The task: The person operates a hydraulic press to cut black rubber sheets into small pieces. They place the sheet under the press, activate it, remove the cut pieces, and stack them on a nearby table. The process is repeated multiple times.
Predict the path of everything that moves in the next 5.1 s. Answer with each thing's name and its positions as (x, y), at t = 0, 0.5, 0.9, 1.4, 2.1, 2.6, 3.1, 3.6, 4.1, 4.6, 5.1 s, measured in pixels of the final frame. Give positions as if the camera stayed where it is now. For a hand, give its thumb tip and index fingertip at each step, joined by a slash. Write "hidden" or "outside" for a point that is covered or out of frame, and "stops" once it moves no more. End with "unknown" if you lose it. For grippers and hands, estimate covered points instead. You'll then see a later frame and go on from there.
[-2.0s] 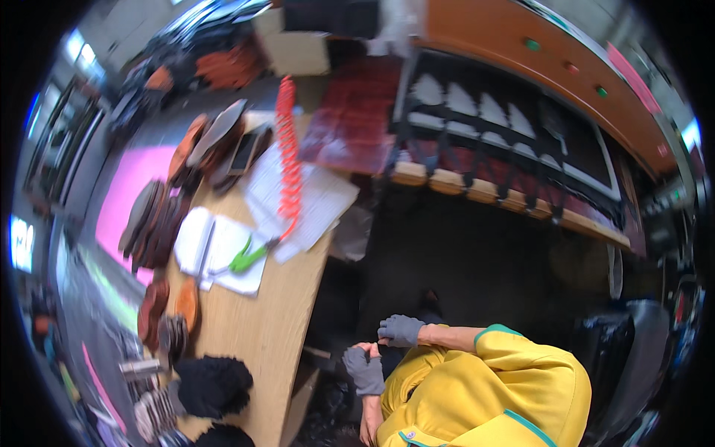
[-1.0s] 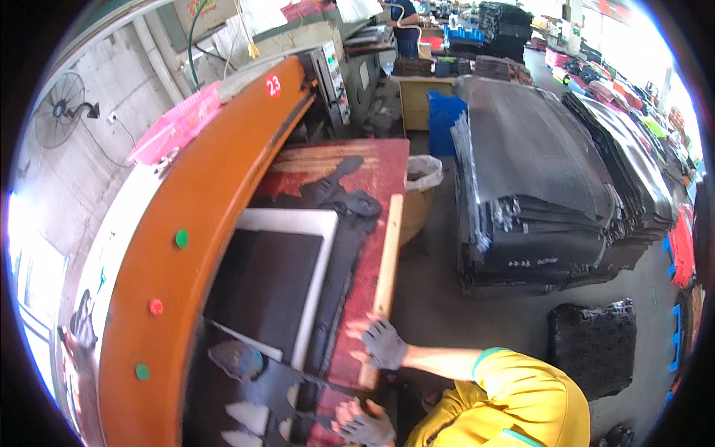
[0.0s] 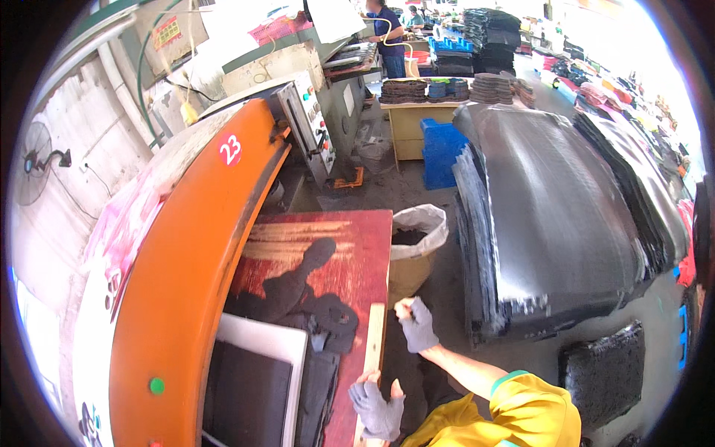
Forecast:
left hand: (398, 382)/(377, 375) (365, 250)/(339, 239) (369, 257)/(340, 243) (372, 259)/(344, 248) (371, 261)/(344, 248) (371, 261)/(344, 248) (373, 260)/(345, 251) (367, 262)/(339, 252) (411, 229)/(402, 209) unknown
right hand: (399, 309)/(400, 307) (385, 193)/(386, 191) (334, 144)/(333, 139) (310, 105)/(310, 103) (315, 129)/(318, 120) (319, 121)/(320, 113) (311, 106)/(310, 96) (334, 161)/(337, 160) (393, 231)/(396, 224) (434, 351)/(434, 344) (479, 381)/(478, 378)

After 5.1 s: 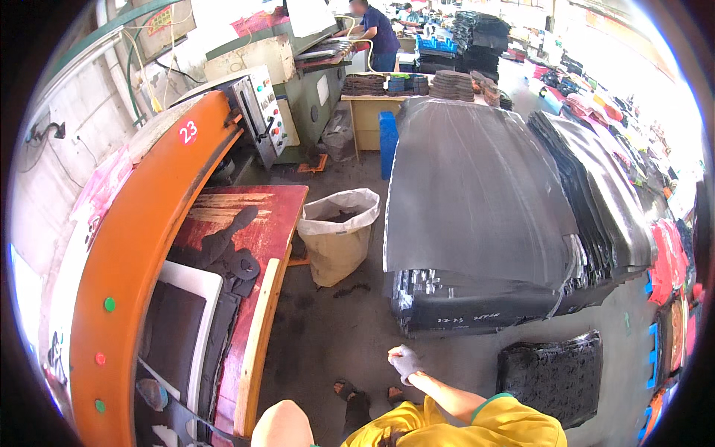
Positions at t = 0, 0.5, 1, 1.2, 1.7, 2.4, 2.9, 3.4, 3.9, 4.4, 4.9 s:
metal cutting die marked 240: (152, 392) (152, 392) (152, 392) (152, 392) (157, 384) (176, 352) stops
black rubber sheet with cutouts: (168, 425) (168, 425) (168, 425) (168, 425) (168, 425) outside outside hidden outside outside (197, 425)
left hand: (429, 446)/(434, 391) outside outside outside outside (184, 424)/(165, 427) outside unknown
right hand: (387, 357)/(388, 355) (364, 345)/(364, 345) (219, 417)/(212, 405) (175, 408)/(158, 377) (174, 397)/(163, 370) (197, 420)/(208, 420) outside/(202, 417) (130, 446)/(127, 436) (165, 439)/(146, 426) (215, 395)/(220, 393) (181, 356)/(166, 334)

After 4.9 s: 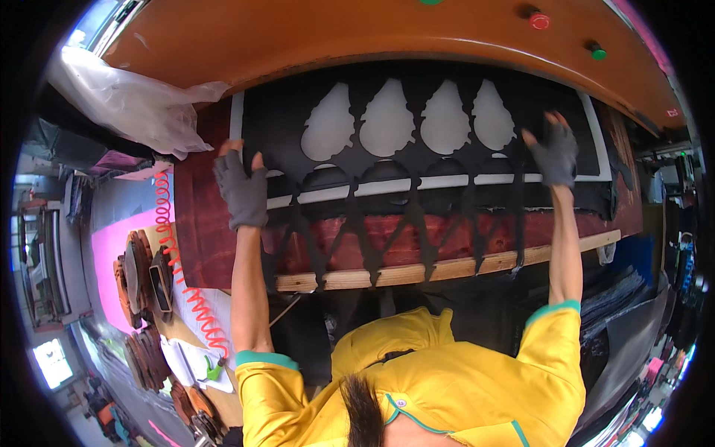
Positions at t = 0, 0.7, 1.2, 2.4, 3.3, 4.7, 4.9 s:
metal cutting die marked 240: (552, 150) (544, 150) (290, 136) (284, 124) hidden (265, 191) (300, 198)
red sliding press board with wooden rail: (413, 218) (413, 218) (413, 218) (379, 223) (423, 175) (362, 289) (362, 289)
left hand: (259, 157)/(239, 141) (273, 174)/(262, 155) (277, 179)/(250, 174) (286, 165)/(265, 157) (363, 205)/(355, 176) (273, 248)/(253, 230) (276, 272)/(258, 252)
right hand: (526, 133)/(547, 112) (536, 178)/(554, 159) (277, 181)/(297, 140) (358, 265)/(362, 251) (324, 213)/(333, 207) (255, 230)/(258, 172) (289, 241)/(293, 174)

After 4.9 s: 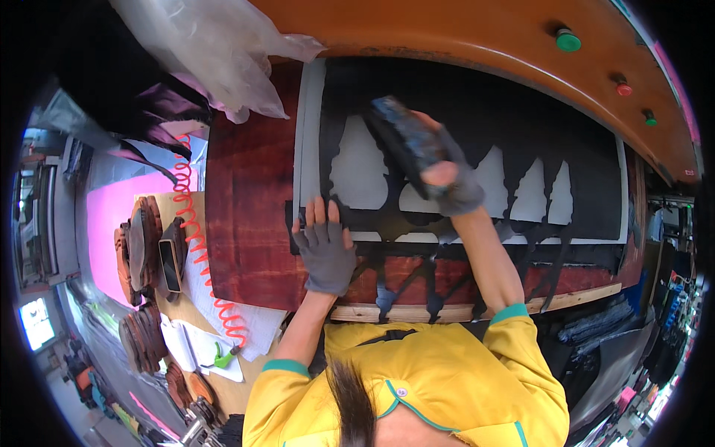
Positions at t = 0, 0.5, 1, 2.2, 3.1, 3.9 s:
metal cutting die marked 240: (407, 143) (420, 206) (489, 148) (426, 182) (367, 138) (346, 112)
black rubber sheet with cutouts: (464, 162) (464, 162) (464, 162) (427, 164) (427, 154) (427, 154)
left hand: (345, 227)/(328, 201) (385, 164)/(399, 162) (238, 181)/(246, 183) (337, 192)/(336, 163) (351, 194)/(340, 159) (331, 154)/(326, 127)
right hand: (424, 177)/(410, 115) (429, 272)/(429, 174) (478, 198)/(495, 120) (455, 199)/(421, 155) (366, 192)/(389, 138) (386, 215)/(404, 173)

